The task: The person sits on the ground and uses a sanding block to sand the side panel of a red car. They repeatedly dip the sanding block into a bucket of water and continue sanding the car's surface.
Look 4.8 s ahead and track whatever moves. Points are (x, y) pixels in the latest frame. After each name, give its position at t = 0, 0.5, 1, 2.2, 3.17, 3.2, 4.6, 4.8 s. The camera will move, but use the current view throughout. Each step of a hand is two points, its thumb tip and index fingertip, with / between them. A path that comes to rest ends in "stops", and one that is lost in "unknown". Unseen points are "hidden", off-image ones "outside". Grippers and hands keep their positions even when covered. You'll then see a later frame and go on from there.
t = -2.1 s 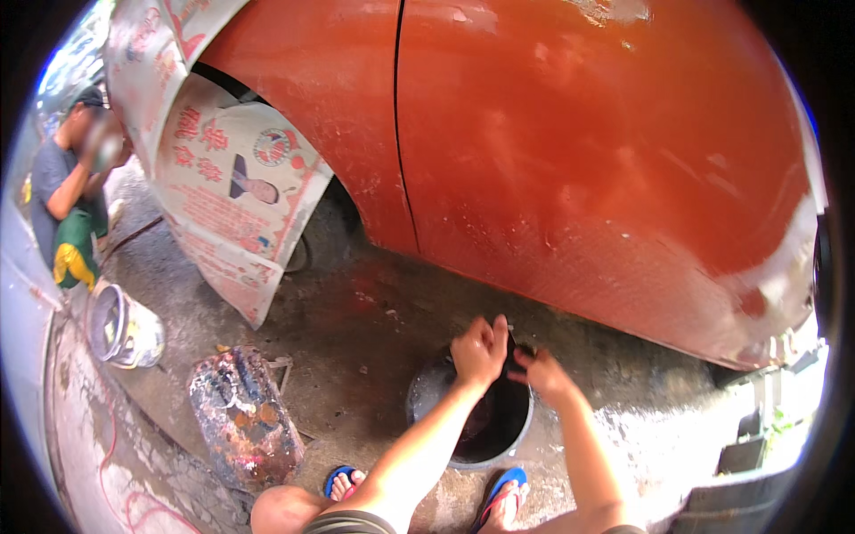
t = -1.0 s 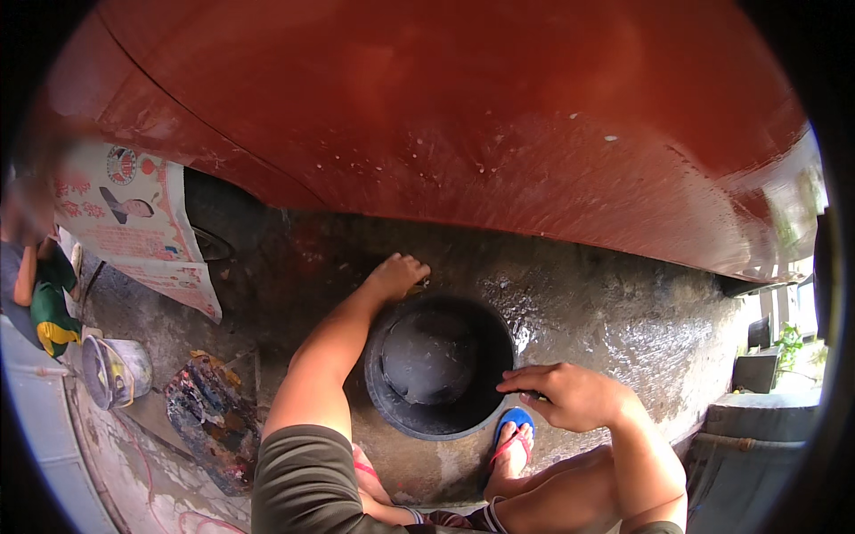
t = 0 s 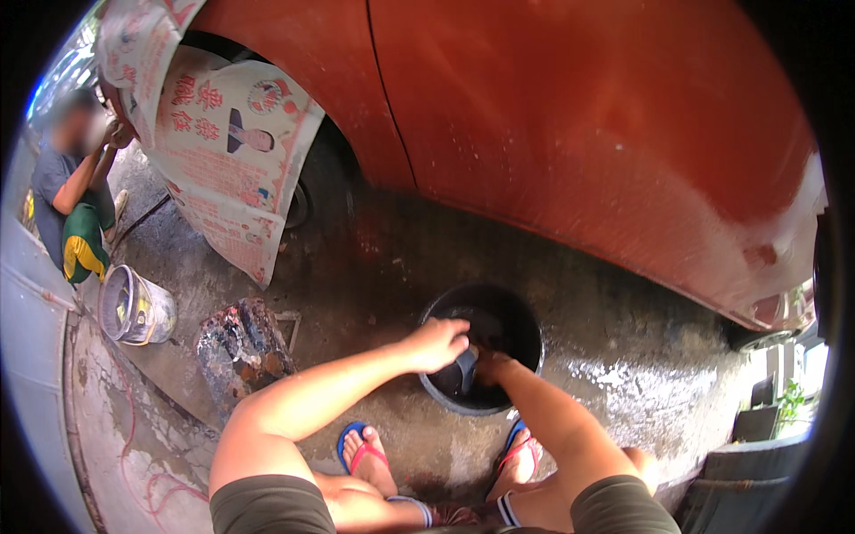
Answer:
black sanding block: (466, 367) (527, 87) (476, 19) (477, 4) outside (465, 17) (500, 315) (471, 362)
left hand: (466, 340)/(466, 329) (444, 359)/(440, 344) (446, 332)/(449, 312) (374, 280)/(371, 266) (374, 290)/(368, 275) stops
right hand: (481, 367)/(471, 352) (572, 144)/(512, 71) (493, 92)/(467, 31) (493, 87)/(455, 24) (492, 49)/(444, 8) (491, 64)/(441, 26) (517, 339)/(471, 299) (480, 377)/(454, 350)

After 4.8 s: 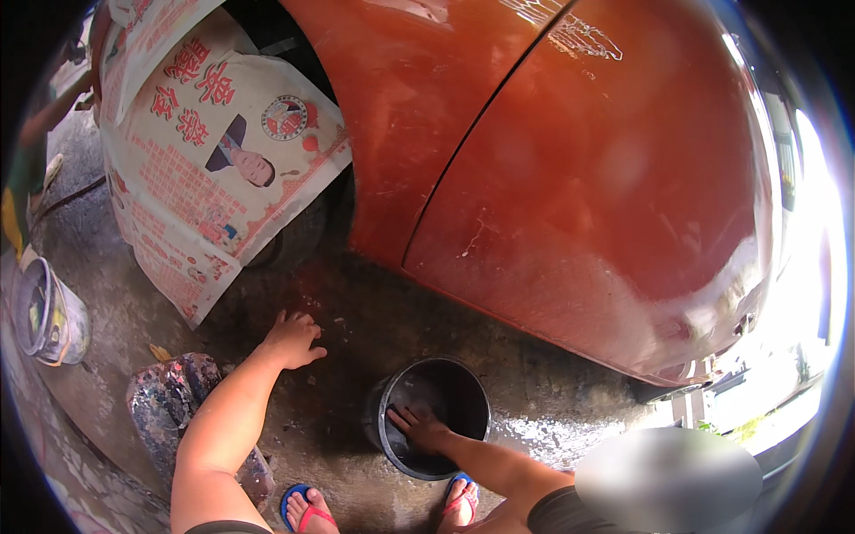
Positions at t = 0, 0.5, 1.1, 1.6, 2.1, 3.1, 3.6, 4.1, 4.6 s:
black sanding block: (407, 425) (485, 353) (610, 146) (584, 224) (592, 248) (582, 236) (616, 262) (552, 199) (481, 196)
left hand: (323, 354)/(315, 337) (321, 354)/(315, 338) (320, 357)/(314, 341) (317, 357)/(310, 341) (317, 356)/(312, 339) (311, 334)/(307, 317) (310, 334)/(307, 316) (318, 332)/(314, 314) (331, 316)/(329, 302)
right hand: (417, 439)/(391, 413) (487, 367)/(468, 328) (569, 200)/(589, 147) (558, 251)/(569, 203) (568, 257)/(567, 208) (570, 261)/(558, 215) (590, 266)/(583, 222) (561, 249)/(543, 202) (532, 250)/(499, 213)

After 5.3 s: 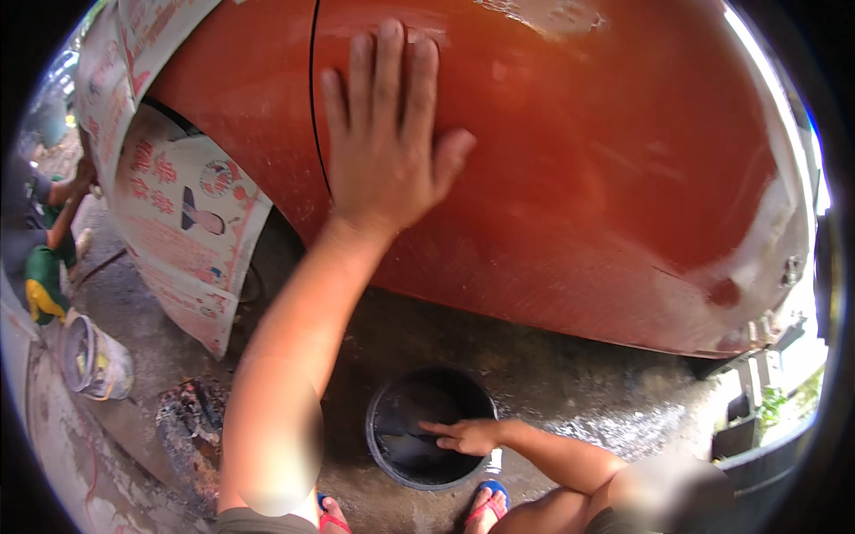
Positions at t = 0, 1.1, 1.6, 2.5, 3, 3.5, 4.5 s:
black sanding block: (434, 433) (428, 457) (423, 452) (415, 415) (435, 373) (665, 235) (604, 189)
left hand: (484, 149)/(439, 49) (430, 413)/(425, 403) (447, 391)/(433, 383) (341, 338)/(360, 301) (251, 358)/(234, 366) (250, 356)/(229, 363) (269, 361)/(251, 362)
right hand: (437, 441)/(422, 422) (439, 461)/(424, 452) (435, 457)/(416, 447) (417, 430)/(400, 407) (433, 376)/(424, 338) (637, 219)/(692, 199) (581, 223)/(584, 159)

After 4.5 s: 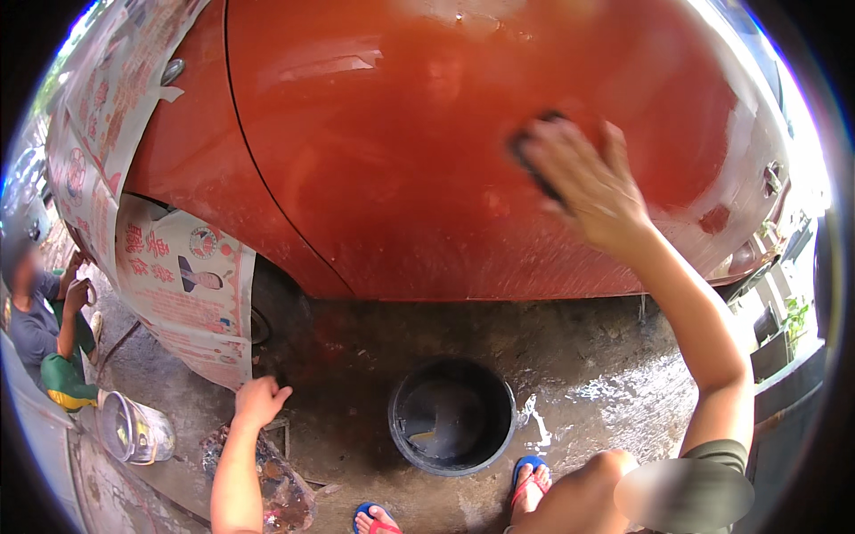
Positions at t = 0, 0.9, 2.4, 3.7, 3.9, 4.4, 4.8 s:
black sanding block: (538, 158) (504, 106) (441, 134) (567, 130) (329, 108) (413, 111) (412, 105)
left hand: (292, 389)/(276, 395) (432, 299)/(393, 269) (427, 199)/(331, 176) unknown
right hand: (529, 195)/(508, 137) (541, 150)/(495, 95) (454, 154)/(388, 111) (559, 164)/(508, 108) (433, 141)/(356, 97) (483, 149)/(412, 101) (483, 143)/(407, 98)

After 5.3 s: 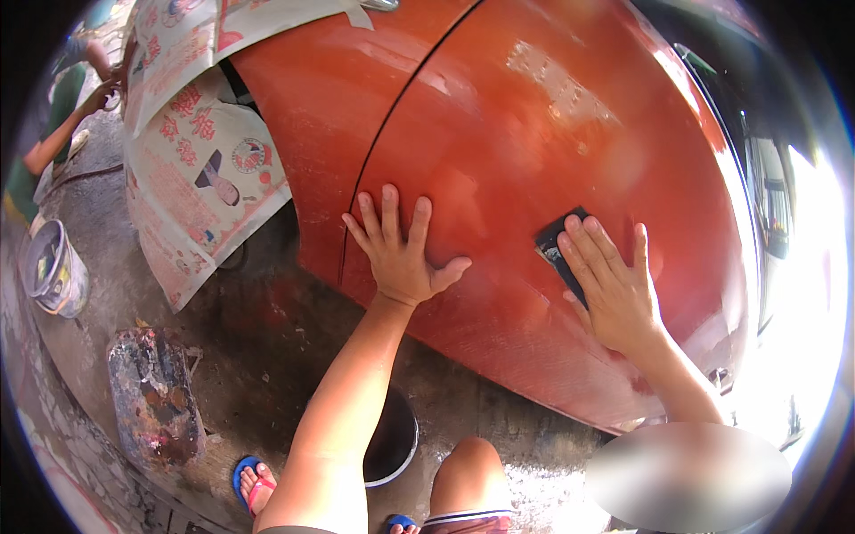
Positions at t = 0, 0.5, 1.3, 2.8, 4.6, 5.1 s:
black sanding block: (568, 251) (511, 214) (500, 142) (595, 290) (529, 201) (522, 255)
right hand: (554, 275)/(546, 214) (527, 237)/(506, 180) (527, 224)/(507, 160) (586, 297)/(585, 246) (545, 248)/(524, 197) (536, 271)/(510, 226)

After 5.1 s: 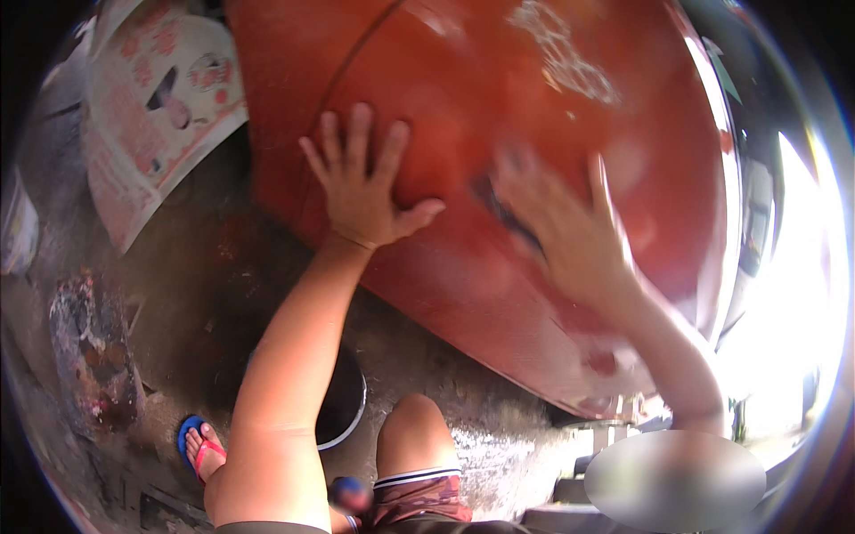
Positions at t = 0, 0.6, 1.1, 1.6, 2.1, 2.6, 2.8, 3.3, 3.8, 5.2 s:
black sanding block: (505, 207) (525, 186) (337, 410) (340, 423) (346, 437) (346, 432) (338, 437) (307, 372) (328, 366) (535, 127)
left hand: (440, 203)/(401, 121) (440, 202)/(397, 116) (540, 285)/(596, 244) (284, 396)/(274, 386) (339, 378)/(336, 361) (529, 139)/(599, 34) (563, 148)/(613, 54) (449, 262)/(509, 253) (291, 334)/(300, 305) (354, 266)/(362, 236)
right hand: (518, 227)/(496, 172) (526, 249)/(534, 182) (340, 433)/(329, 401) (343, 440)/(328, 412) (356, 457)/(343, 431) (357, 455)/(347, 423) (352, 460)/(340, 429) (302, 399)/(294, 364) (319, 375)/(312, 355) (499, 188)/(532, 120)

